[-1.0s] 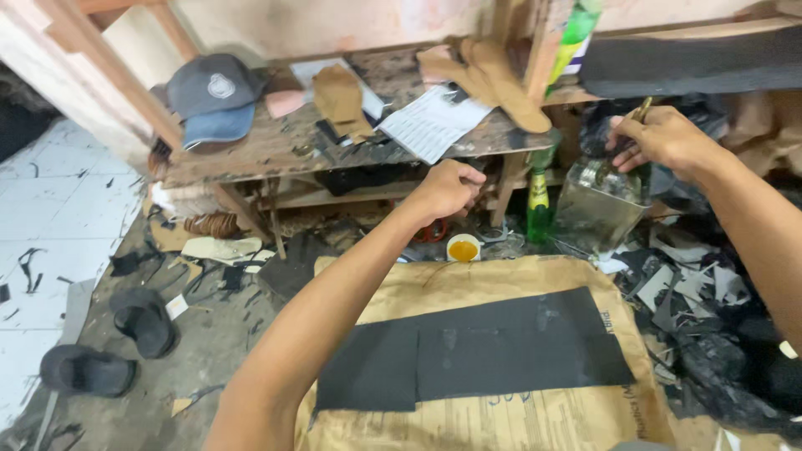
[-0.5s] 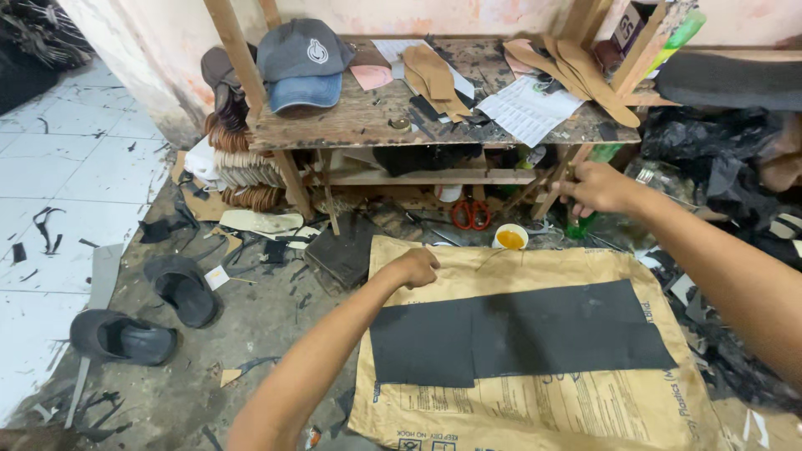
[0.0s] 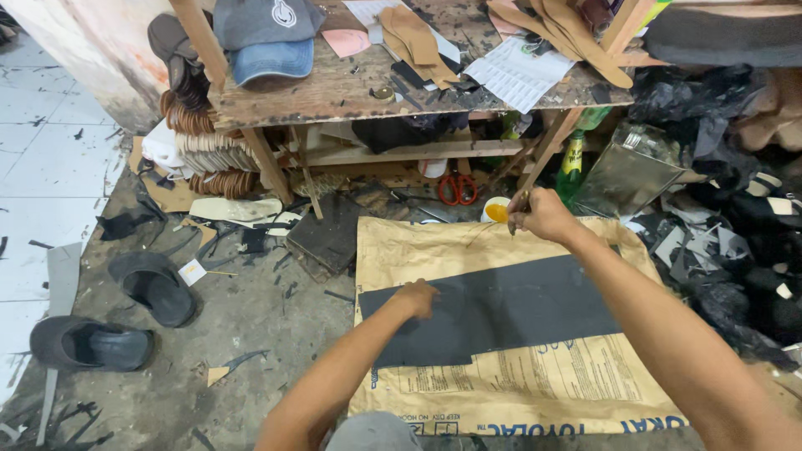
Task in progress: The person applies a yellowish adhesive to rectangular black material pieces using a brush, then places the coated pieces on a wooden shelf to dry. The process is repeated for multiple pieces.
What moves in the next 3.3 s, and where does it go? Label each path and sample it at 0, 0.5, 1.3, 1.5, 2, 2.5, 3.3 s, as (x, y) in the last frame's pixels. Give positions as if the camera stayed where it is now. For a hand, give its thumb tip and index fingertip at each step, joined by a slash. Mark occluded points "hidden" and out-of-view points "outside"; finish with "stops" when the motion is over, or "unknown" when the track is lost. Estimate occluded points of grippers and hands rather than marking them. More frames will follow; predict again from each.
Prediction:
small glue brush: (518, 213) (519, 206) (523, 181) (523, 177) (511, 198) (532, 165) (405, 274)
left hand: (429, 317)/(442, 294) (420, 359)/(430, 301) (433, 334)/(435, 283) (434, 332)/(435, 288) (424, 342)/(428, 293) (424, 339)/(420, 293) (421, 350)/(420, 309)
right hand: (514, 215)/(514, 210) (514, 202)/(519, 200) (516, 180)/(517, 172) (516, 173)/(520, 171) (504, 195)/(507, 191) (520, 163)/(523, 161) (404, 275)/(403, 268)

